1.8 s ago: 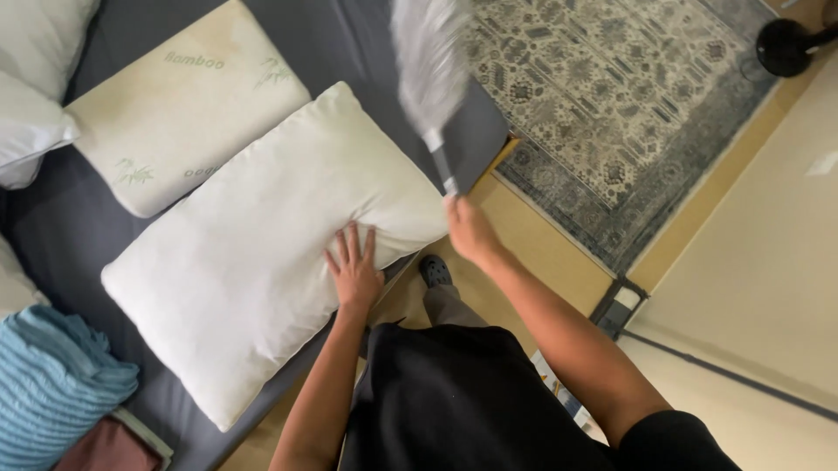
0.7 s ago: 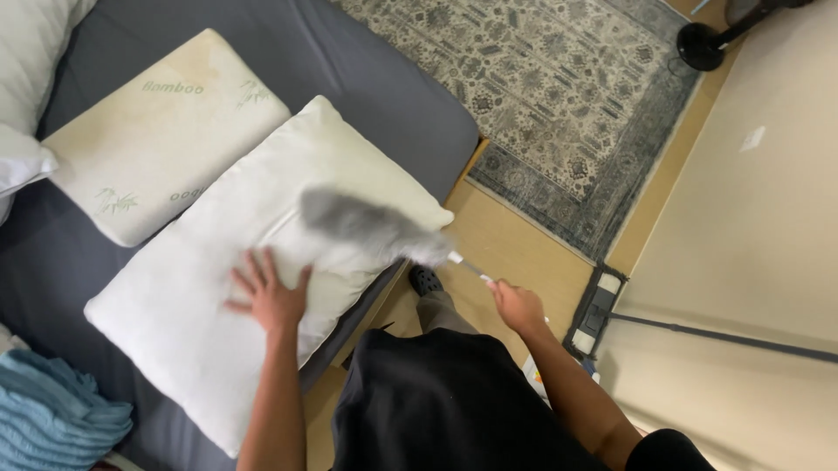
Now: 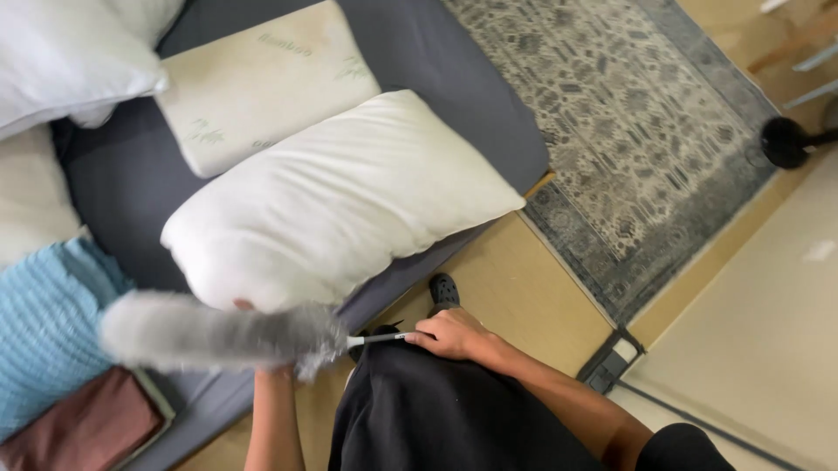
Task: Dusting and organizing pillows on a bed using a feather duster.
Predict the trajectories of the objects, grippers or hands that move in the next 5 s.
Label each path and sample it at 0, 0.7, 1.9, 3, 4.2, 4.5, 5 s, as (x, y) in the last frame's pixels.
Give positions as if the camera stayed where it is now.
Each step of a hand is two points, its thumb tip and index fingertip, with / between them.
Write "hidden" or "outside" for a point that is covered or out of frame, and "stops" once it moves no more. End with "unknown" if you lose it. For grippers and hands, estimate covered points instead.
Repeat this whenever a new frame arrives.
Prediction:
gray feather duster: (255, 336) (314, 260) (531, 109) (465, 177) (186, 323) (485, 131) (237, 354)
plain white pillow: (338, 203) (325, 220) (314, 248) (315, 236) (316, 232) (328, 225) (319, 234)
left hand: (239, 308)/(262, 292) (215, 327)/(242, 298) (390, 253)/(398, 260) (260, 386)/(279, 382) (268, 372)/(269, 378) (275, 375)/(278, 381) (223, 400)/(243, 370)
right hand: (411, 335)/(429, 340) (430, 313)/(440, 325) (549, 210)/(550, 240) (497, 282)/(501, 295) (320, 309)/(324, 301) (518, 205)/(513, 200) (356, 299)/(359, 297)

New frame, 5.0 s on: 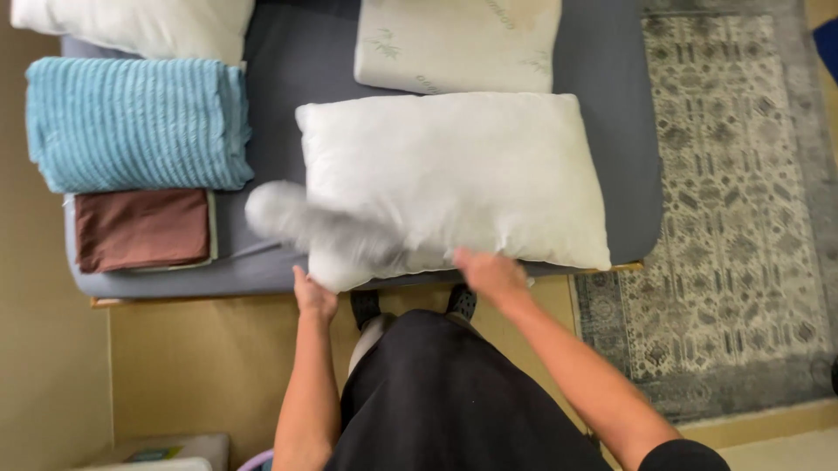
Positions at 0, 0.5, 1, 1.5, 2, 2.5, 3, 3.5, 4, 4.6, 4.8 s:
gray feather duster: (343, 235) (354, 138) (566, 154) (666, 153) (675, 95) (702, 95) (626, 189) (582, 232) outside (424, 147) (425, 161)
plain white pillow: (452, 183) (453, 186) (451, 182) (471, 171) (483, 168) (494, 182) (434, 167) (423, 159) (628, 88) (503, 146) (492, 151)
left hand: (294, 264)/(319, 251) (313, 274)/(315, 285) (360, 231)/(343, 222) (489, 257)/(499, 209) (521, 219)/(491, 203) (580, 69)/(548, 75) (547, 50)/(523, 63) (535, 49)/(518, 62) outside (377, 215)/(405, 214) (372, 233)/(379, 236)
right hand: (464, 256)/(462, 256) (454, 204)/(449, 203) (580, 263)/(579, 261) (636, 235)/(635, 241) (626, 177)/(619, 190) (680, 225)/(665, 241) (612, 278)/(597, 285) (577, 314)/(568, 323) (814, 183)/(758, 131) (466, 245)/(468, 253) (503, 256)/(500, 263)

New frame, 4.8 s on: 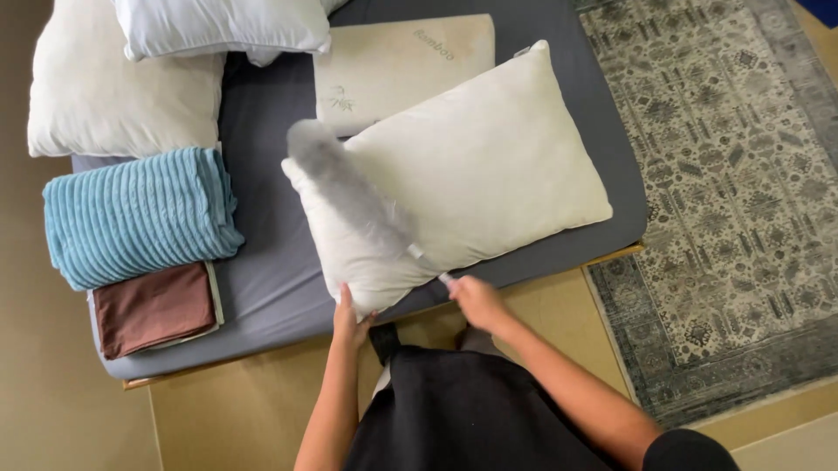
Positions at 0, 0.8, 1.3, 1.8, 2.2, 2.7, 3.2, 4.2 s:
gray feather duster: (367, 209) (758, 115) (705, 179) (703, 115) (632, 80) (628, 216) (452, 217) (589, 143)
plain white pillow: (448, 183) (429, 198) (431, 186) (431, 191) (429, 183) (428, 185) (428, 178) (429, 186)
left hand: (341, 285)/(353, 287) (330, 300)/(338, 301) (330, 292)/(335, 291) (333, 301)/(339, 305) (340, 291)/(341, 300) (327, 266)/(341, 265) (314, 266)/(343, 260) (328, 299)/(333, 292)
right hand: (462, 282)/(463, 289) (650, 232)/(637, 236) (618, 298)/(600, 313) (603, 208)/(589, 223) (576, 193)/(561, 218) (598, 282)/(587, 302) (523, 305)/(522, 319) (569, 237)/(573, 241)

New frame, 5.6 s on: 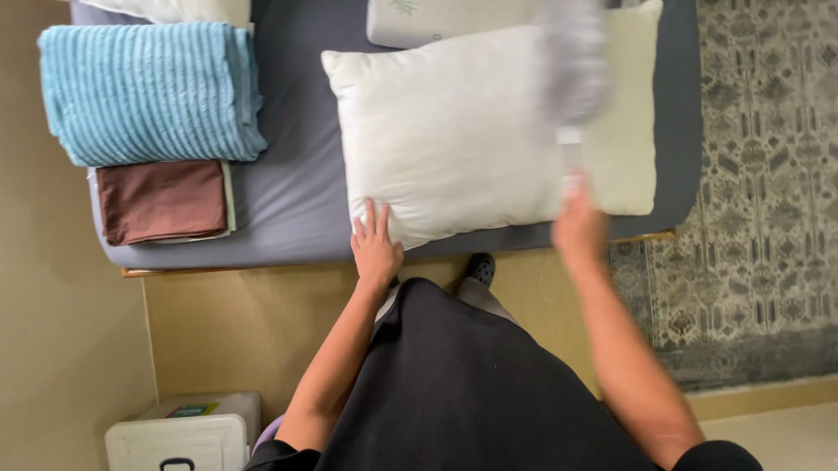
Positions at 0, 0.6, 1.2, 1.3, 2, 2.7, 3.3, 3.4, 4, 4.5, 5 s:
gray feather duster: (571, 76) (697, 71) (558, 91) (519, 104) (568, 134) (402, 209) (681, 199) (505, 182) (522, 159) (592, 116) (430, 91)
plain white pillow: (495, 128) (495, 128) (495, 128) (495, 128) (495, 128) (540, 127) (506, 127) (503, 134) (499, 131) (487, 138) (499, 133)
left hand: (395, 246)/(394, 205) (420, 242)/(411, 194) (539, 170)/(536, 173) (558, 161)/(557, 169) (541, 187)/(528, 172) (392, 174)/(426, 163) (367, 193)/(389, 181) (364, 196)/(390, 182) (351, 204)/(381, 194) (352, 230)/(361, 231) (365, 238)/(369, 239)
right hand: (569, 194)/(571, 172) (661, 182)/(669, 163) (596, 216)/(586, 212) (571, 226)/(566, 219) (578, 264)/(568, 260) (510, 293)/(511, 290) (613, 291)/(605, 294) (540, 290)/(537, 294) (536, 277)/(530, 275) (557, 230)/(550, 237) (467, 184)/(468, 194)

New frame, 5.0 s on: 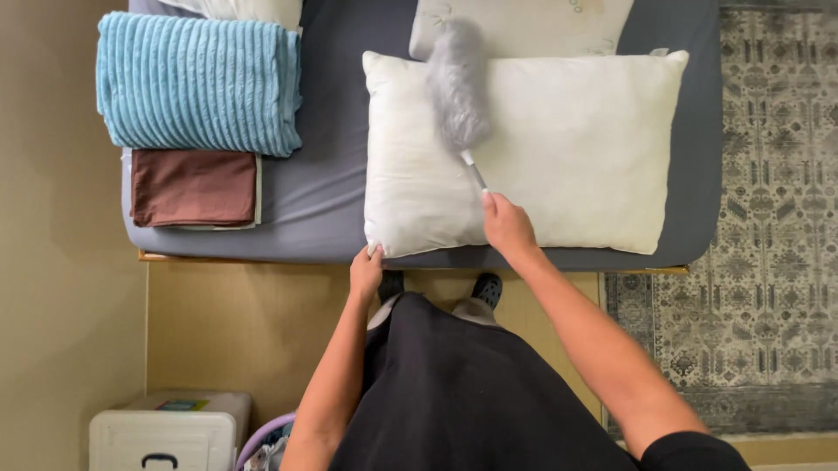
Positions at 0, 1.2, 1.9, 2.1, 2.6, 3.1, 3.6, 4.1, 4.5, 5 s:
gray feather duster: (460, 105) (656, 128) (603, 121) (435, 171) (429, 230) outside outside outside (677, 260) (680, 225)
plain white pillow: (521, 152) (534, 150) (534, 150) (534, 150) (534, 150) (534, 150) (534, 150) (534, 150) (534, 144) (542, 133)
left hand: (380, 244)/(384, 246) (452, 257)/(452, 213) (451, 262)/(454, 220) (452, 263)/(447, 221) (440, 197)/(409, 188) (541, 244)/(545, 199) (536, 248)/(529, 201) (532, 241)/(531, 206) (420, 203)/(404, 207) (408, 180)/(436, 167)
right hand: (488, 198)/(488, 207) (599, 213)/(589, 218) (548, 221)/(544, 225) (526, 243)/(524, 250) (517, 278)/(524, 285) (815, 193)/(770, 200) (797, 212)/(761, 224) (706, 302)/(675, 312) (610, 339)/(597, 347) (636, 310)/(621, 321)

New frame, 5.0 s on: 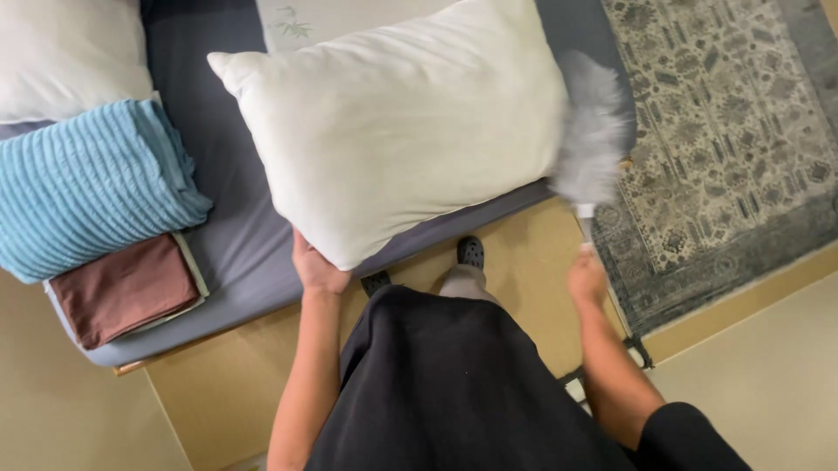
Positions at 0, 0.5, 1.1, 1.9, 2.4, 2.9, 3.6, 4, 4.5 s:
gray feather duster: (588, 147) (408, 146) (294, 202) (602, 36) (460, 80) (524, 63) (538, 168) (545, 173) (420, 187)
plain white pillow: (399, 124) (384, 139) (391, 147) (399, 143) (399, 143) (399, 143) (404, 137) (410, 128) (413, 136)
left hand: (291, 223)/(317, 197) (281, 257)/(303, 232) (306, 282)/(313, 277) (354, 252)/(319, 223) (385, 245)/(358, 210) (374, 260)/(337, 225) (339, 245)/(294, 250) (320, 243)/(323, 241) (295, 257)/(320, 232)
right hand: (579, 244)/(572, 259) (512, 217)/(507, 218) (412, 181)/(417, 182) (577, 149)/(573, 165) (538, 161)/(540, 169) (576, 143)/(575, 165) (568, 252)/(571, 265) (552, 273)/(550, 279) (524, 256)/(520, 249)

